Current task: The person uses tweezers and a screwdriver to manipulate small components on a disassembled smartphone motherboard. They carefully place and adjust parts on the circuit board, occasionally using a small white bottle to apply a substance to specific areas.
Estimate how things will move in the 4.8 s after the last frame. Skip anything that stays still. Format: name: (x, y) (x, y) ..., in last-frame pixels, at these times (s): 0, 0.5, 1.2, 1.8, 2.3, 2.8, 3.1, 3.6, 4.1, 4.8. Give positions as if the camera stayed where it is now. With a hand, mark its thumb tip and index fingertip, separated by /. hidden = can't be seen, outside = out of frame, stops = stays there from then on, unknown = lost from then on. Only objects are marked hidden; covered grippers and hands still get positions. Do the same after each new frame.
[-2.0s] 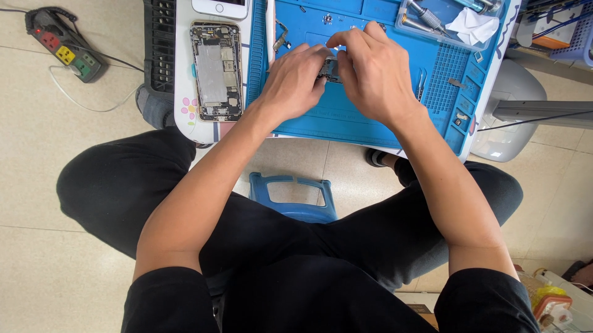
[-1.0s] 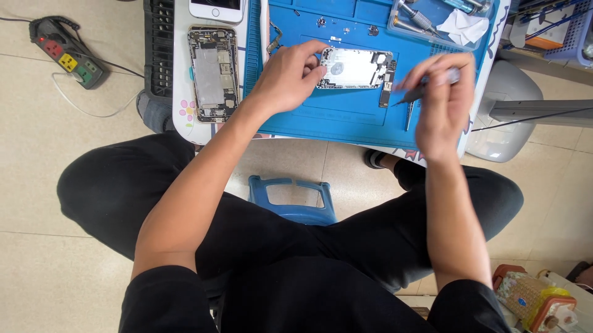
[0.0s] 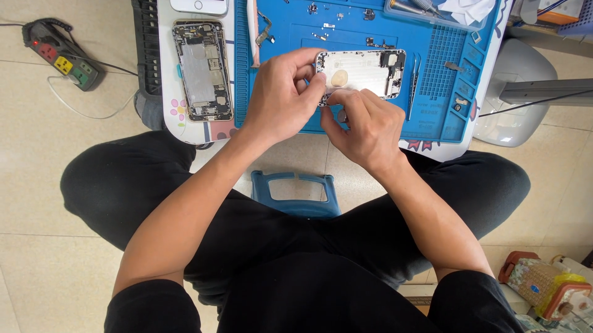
silver phone back housing: (360, 76) (356, 85) (353, 86) (344, 73) (362, 76) (372, 74) (372, 68) (381, 51) (352, 66) (353, 70)
grey precision screwdriver: (342, 116) (332, 124) (339, 121) (342, 107) (356, 110) (374, 99) (373, 96) (386, 89) (379, 81) (348, 69)
left hand: (321, 72)/(334, 77) (317, 76)/(329, 67) (319, 81)/(328, 68) (312, 65)/(316, 47) (330, 66)/(336, 50) (338, 70)/(354, 72) (336, 66)/(344, 67) (339, 56)/(343, 57) (315, 74)/(317, 58) (307, 79)/(321, 64)
right hand: (330, 99)/(334, 104) (327, 103)/(327, 108) (326, 110)/(327, 112) (320, 102)/(321, 100) (339, 101)/(340, 99) (351, 96)/(354, 94) (350, 88)/(354, 87) (369, 77)/(367, 67) (368, 67)/(377, 77) (337, 66)/(339, 68)

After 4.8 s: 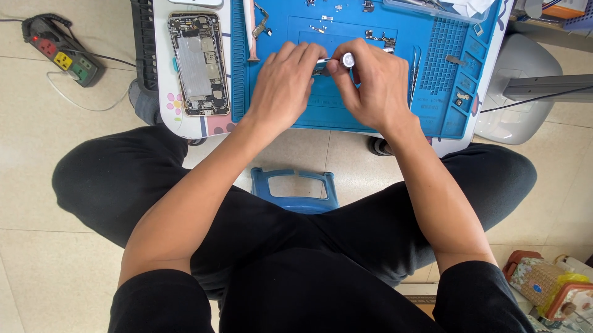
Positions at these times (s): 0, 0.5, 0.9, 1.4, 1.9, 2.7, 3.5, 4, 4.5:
silver phone back housing: (352, 63) (351, 61) (351, 59) (345, 62) (347, 59) hidden (351, 60) (349, 56) (354, 30)
grey precision screwdriver: (347, 61) (337, 59) (338, 59) hidden hidden hidden (400, 28) (466, 19) hidden
left hand: (306, 72)/(320, 57) (303, 70)/(319, 59) (303, 70)/(318, 59) (304, 68)/(314, 60) (301, 69)/(315, 56) (302, 68)/(313, 56) (304, 71)/(317, 56) (308, 75)/(317, 45) (323, 70)/(324, 37)
right hand: (335, 58)/(338, 60) (328, 56)/(333, 58) (328, 55)/(334, 57) (324, 48)/(328, 49) (323, 53)/(312, 42) (314, 51)/(316, 50) (412, 6)/(410, 11) outside/(488, 1) outside

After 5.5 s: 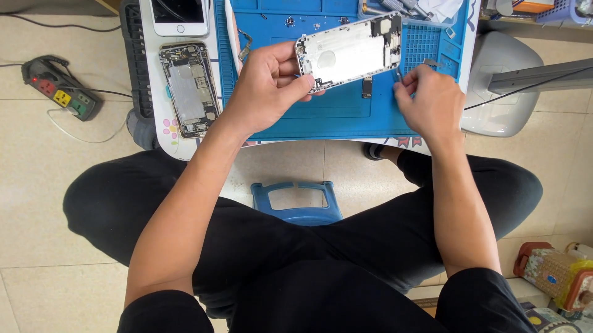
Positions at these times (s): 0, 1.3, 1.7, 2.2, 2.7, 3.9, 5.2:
silver phone back housing: (349, 53) (347, 79) (348, 79) (346, 79) (352, 75) (341, 57) (355, 56)
curved metal tweezers: (400, 83) (330, 106) (331, 108) (327, 107) (328, 105) (341, 99) (342, 95)
left hand: (314, 79)/(325, 49) (312, 92)/(328, 78) (313, 94)/(329, 79) (312, 94)/(328, 78) (311, 86)/(326, 82) (309, 85)/(314, 56) (318, 82)/(325, 57)
right hand: (400, 84)/(405, 87) (332, 103)/(334, 104) (333, 104)/(335, 102) (332, 104)/(334, 104) (332, 101)/(333, 101) (340, 97)/(346, 89) (339, 85)/(342, 87)

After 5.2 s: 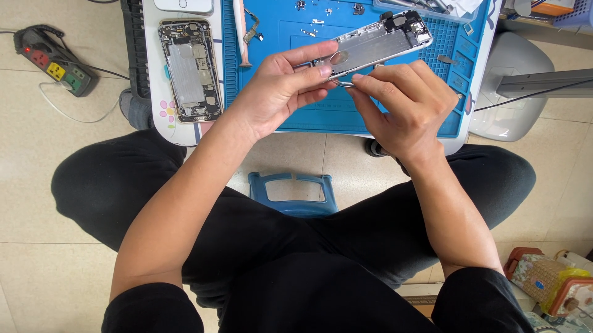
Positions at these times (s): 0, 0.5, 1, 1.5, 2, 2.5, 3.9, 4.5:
silver phone back housing: (371, 46) (374, 37) (368, 33) (374, 44) (375, 48) (376, 53) (375, 57) (374, 60)
curved metal tweezers: (361, 87) (378, 85) (368, 78) (364, 84) (363, 85) (362, 83) (356, 84) (354, 87)
left hand: (329, 71)/(337, 45) (328, 72)/(336, 38) (333, 72)/(343, 32) (330, 80)/(347, 42) (327, 79)/(346, 55) (329, 80)/(349, 57) stops
right hand: (351, 76)/(355, 79) (363, 78)/(370, 75) (365, 74)/(363, 67) (362, 73)/(358, 76) (361, 75)/(357, 76) (362, 73)/(355, 76) (355, 74)/(351, 80) (353, 78)/(349, 84)

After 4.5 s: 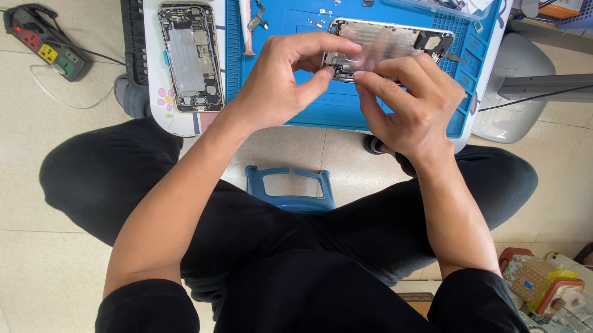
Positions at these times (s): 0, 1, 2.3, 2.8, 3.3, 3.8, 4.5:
silver phone back housing: (386, 53) (386, 45) (379, 42) (377, 43) (373, 29) (381, 32) (382, 34)
curved metal tweezers: (363, 80) (366, 78) (371, 76) (364, 81) (380, 81) (383, 92) (383, 93)
left hand: (330, 68)/(359, 52) (333, 65)/(359, 49) (332, 60)/(350, 35) (332, 63)/(349, 36) (327, 61)/(335, 23) (334, 65)/(341, 30) (339, 74)/(342, 33)
right hand: (363, 71)/(358, 77) (367, 71)/(361, 72) (373, 67)/(368, 69) (363, 72)/(357, 72) (380, 72)/(376, 69) (340, 81)/(347, 77) (342, 81)/(378, 104)

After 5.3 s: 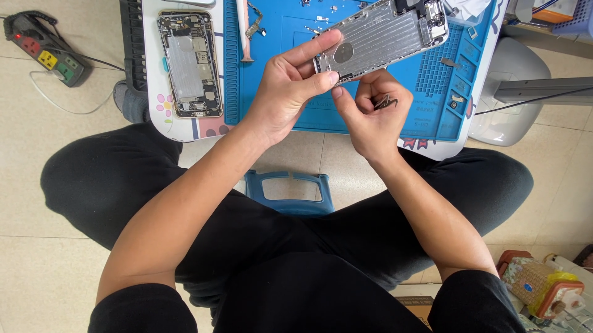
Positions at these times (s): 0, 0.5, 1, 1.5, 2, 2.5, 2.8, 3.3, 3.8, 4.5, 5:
silver phone back housing: (381, 39) (382, 40) (383, 41) (384, 40) (352, 52) (334, 61) stops
curved metal tweezers: (383, 102) (383, 106) (386, 106) (386, 107) (403, 66) (397, 67) (373, 75) (357, 93) (339, 93) (329, 94) (329, 94)
left hand: (336, 79)/(338, 37) (336, 80)/(338, 38) (337, 81)/(339, 39) (338, 81)/(339, 37) (307, 74)/(307, 87) (298, 72)/(284, 86) (304, 80)/(302, 46) (292, 83)/(304, 64) (283, 73)/(304, 60) (289, 73)/(300, 56) (288, 73)/(299, 58)
right hand: (338, 86)/(360, 102) (337, 88)/(370, 114) (338, 88)/(359, 98) (338, 89)/(372, 114) (382, 63)/(393, 51) (399, 77)/(384, 66) (353, 120)/(365, 60) (341, 92)/(336, 93) (319, 87)/(318, 85) (313, 80)/(308, 78) (312, 81)/(306, 78)

